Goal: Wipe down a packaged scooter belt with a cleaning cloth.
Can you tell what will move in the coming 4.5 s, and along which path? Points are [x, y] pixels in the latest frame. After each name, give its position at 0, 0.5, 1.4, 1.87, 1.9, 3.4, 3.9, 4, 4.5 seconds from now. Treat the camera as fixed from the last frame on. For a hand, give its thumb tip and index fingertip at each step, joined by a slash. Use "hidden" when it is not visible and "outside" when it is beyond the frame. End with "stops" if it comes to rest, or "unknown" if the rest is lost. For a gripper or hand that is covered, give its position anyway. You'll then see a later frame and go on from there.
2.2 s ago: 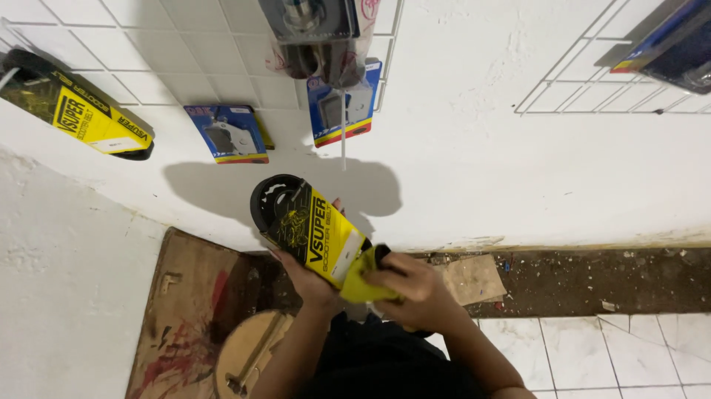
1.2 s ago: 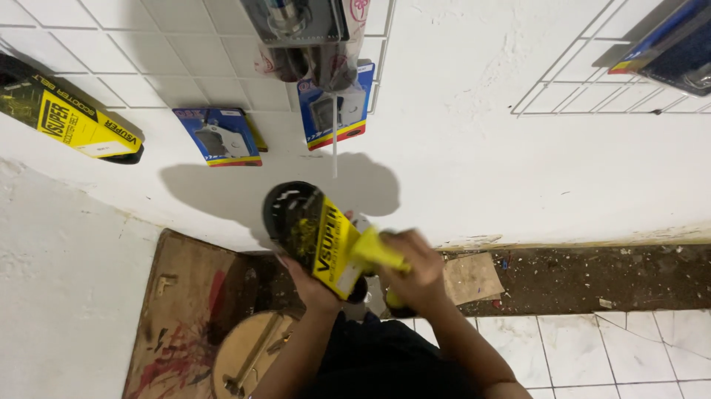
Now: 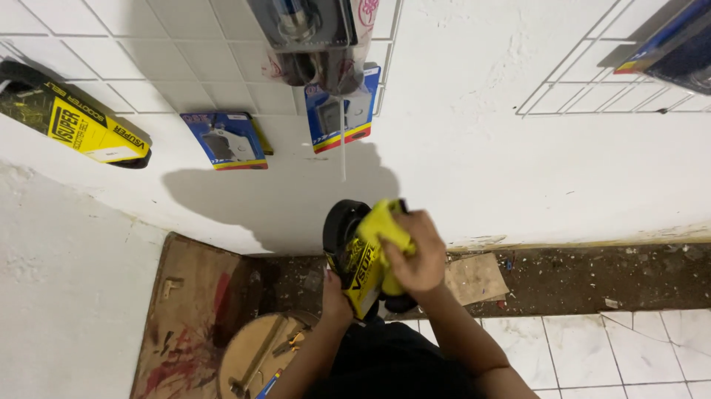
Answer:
scooter belt in yellow and black sleeve: [354, 260] [358, 266] [363, 269] [364, 277] [362, 279] [367, 283] [383, 320] [385, 321] [359, 272]
yellow and black cleaning cloth: [387, 235] [378, 242] [395, 236] [386, 246] [385, 248] [408, 248] [412, 270] [408, 269] [398, 248]
left hand: [330, 270]/[344, 262] [341, 269]/[359, 257] [347, 276]/[344, 265] [349, 265]/[370, 260] [344, 263]/[369, 258] [384, 293]/[353, 238] [389, 330]/[390, 283] [389, 329]/[389, 283] [366, 269]/[350, 256]
right hand: [378, 245]/[383, 227] [373, 251]/[378, 233] [391, 234]/[399, 219] [382, 244]/[386, 231] [383, 245]/[387, 232] [398, 245]/[396, 234] [404, 259]/[387, 265] [398, 257]/[383, 265] [395, 250]/[396, 226]

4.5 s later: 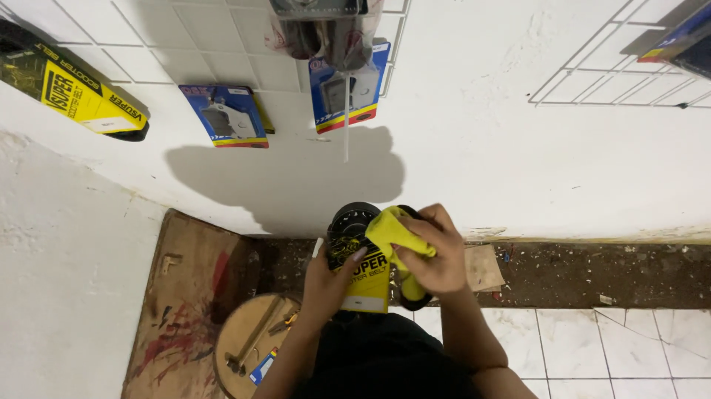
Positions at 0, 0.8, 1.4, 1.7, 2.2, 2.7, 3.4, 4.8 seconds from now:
scooter belt in yellow and black sleeve: [359, 260] [374, 250] [372, 253] [373, 228] [370, 229] [366, 233] [367, 234] [374, 237]
yellow and black cleaning cloth: [400, 238] [407, 221] [395, 237] [368, 257] [380, 246] [381, 234] [394, 218] [411, 215]
left hand: [366, 258]/[350, 244] [366, 273]/[350, 240] [367, 268]/[351, 233] [370, 271]/[357, 236] [367, 274]/[359, 245] [366, 270]/[361, 250] [363, 255]/[347, 222] [368, 261]/[356, 227]
right hand: [397, 240]/[399, 216] [404, 216]/[410, 199] [387, 241]/[395, 226] [366, 262]/[372, 247] [375, 251]/[388, 239] [377, 238]/[387, 227] [387, 217]/[402, 212] [403, 212]/[417, 211]

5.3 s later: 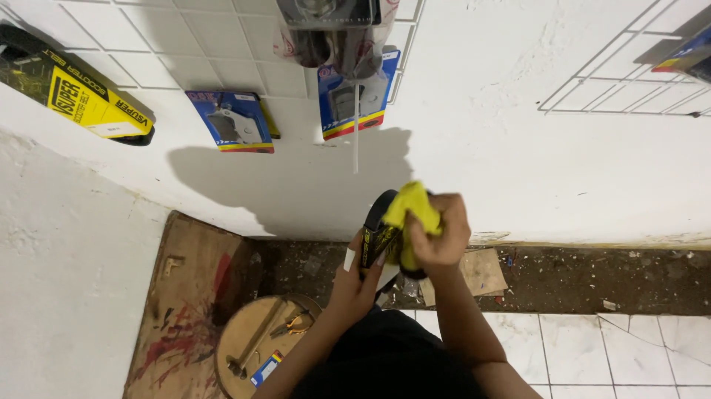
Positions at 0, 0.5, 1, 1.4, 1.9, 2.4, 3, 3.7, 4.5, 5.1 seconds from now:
scooter belt in yellow and black sleeve: [380, 239] [387, 241] [357, 243] [375, 245] [384, 253] [373, 253] [365, 246] [365, 248] [332, 231] [331, 245]
yellow and black cleaning cloth: [413, 215] [426, 200] [375, 228] [400, 209] [423, 198] [404, 213] [366, 248] [392, 230] [352, 252] [361, 237]
left hand: [377, 267]/[366, 234] [379, 267]/[368, 235] [362, 260]/[348, 228] [373, 265]/[362, 233] [377, 278]/[366, 244] [372, 275]/[361, 243] [367, 270]/[350, 239] [364, 273]/[354, 243] [338, 264]/[349, 256] [333, 281]/[327, 259]
right hand: [410, 216]/[423, 210] [423, 203]/[436, 196] [369, 258]/[384, 230] [402, 231]/[406, 208] [415, 218]/[426, 191] [403, 230]/[413, 205] [370, 261]/[379, 235] [392, 242]/[405, 216] [357, 278]/[357, 247] [361, 251]/[365, 222]

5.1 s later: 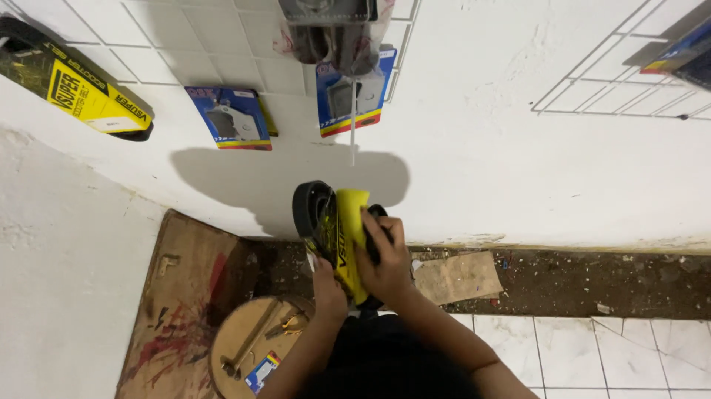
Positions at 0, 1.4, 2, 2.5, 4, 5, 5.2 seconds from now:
scooter belt in yellow and black sleeve: [327, 242] [306, 236] [313, 239] [321, 235] [346, 226] [353, 227] [354, 260]
yellow and black cleaning cloth: [357, 231] [360, 243] [363, 240] [369, 231] [343, 267] [324, 267] [368, 225]
left hand: [328, 277]/[322, 256] [264, 252]/[305, 225] [286, 255]/[312, 231] [282, 241]/[316, 229] [343, 282]/[342, 254] [339, 263]/[336, 242] [339, 272]/[339, 251]
right hand: [356, 245]/[361, 216] [364, 252]/[365, 226] [362, 253]/[368, 231] [366, 241]/[371, 217] [350, 291]/[353, 268] [334, 286]/[329, 268] [373, 236]/[376, 216]

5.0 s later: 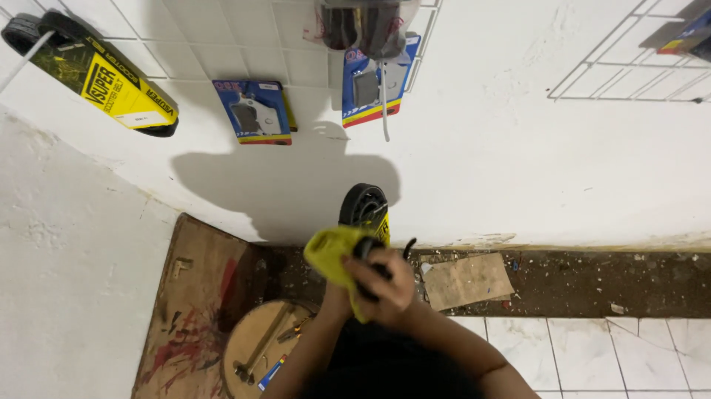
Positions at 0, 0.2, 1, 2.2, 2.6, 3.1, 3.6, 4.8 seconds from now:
scooter belt in yellow and black sleeve: [367, 225] [368, 258] [306, 228] [336, 236] [359, 242] [363, 251] [324, 226] [373, 243]
yellow and black cleaning cloth: [343, 259] [386, 218] [342, 287] [369, 268] [388, 246] [402, 228] [375, 269] [413, 221]
left hand: [354, 261]/[350, 240] [353, 270]/[353, 249] [282, 246]/[296, 214] [309, 231]/[338, 218] [350, 236]/[331, 208] [371, 253]/[343, 215] [319, 222]/[299, 204] [366, 238]/[345, 208]
right hand: [353, 278]/[349, 260] [391, 228]/[394, 208] [358, 310]/[349, 292] [377, 270]/[377, 242] [389, 252]/[390, 219] [403, 230]/[402, 202] [377, 283]/[371, 254] [412, 232]/[416, 200]

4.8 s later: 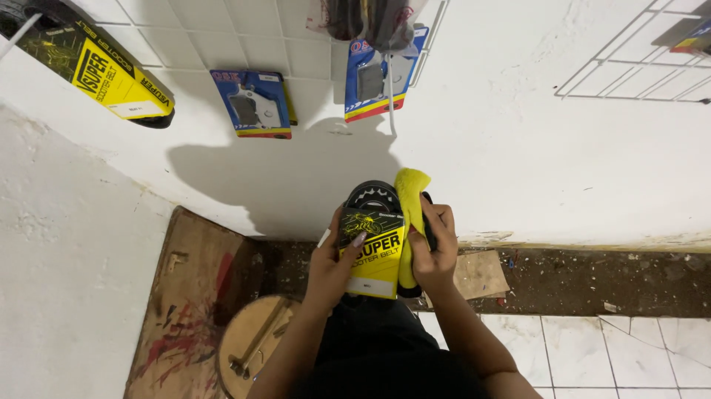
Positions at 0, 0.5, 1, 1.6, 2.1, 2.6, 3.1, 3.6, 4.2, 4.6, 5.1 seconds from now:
scooter belt in yellow and black sleeve: [372, 241] [316, 209] [304, 198] [308, 211] [325, 220] [335, 211] [347, 206] [343, 229] [349, 232] [356, 234] [339, 229]
yellow and black cleaning cloth: [413, 218] [381, 255] [384, 239] [373, 234] [378, 227] [345, 257] [351, 248] [368, 219] [367, 212] [379, 201] [365, 251]
left hand: [365, 236]/[344, 205] [296, 204]/[282, 197] [260, 216]/[309, 175] [290, 230]/[315, 192] [349, 258]/[304, 236] [319, 240]/[342, 232] [331, 241]/[334, 227] [344, 259]/[343, 240] [344, 265]/[343, 238] [336, 247]/[355, 239] [334, 244]/[341, 228]
right hand: [412, 229]/[417, 197] [383, 270]/[381, 241] [386, 244]/[384, 219] [376, 246]/[370, 219] [376, 236]/[375, 212] [351, 280]/[347, 257] [352, 266]/[349, 246] [368, 240]/[365, 217] [365, 229]/[370, 207] [382, 215]/[387, 189] [362, 264]/[365, 237]

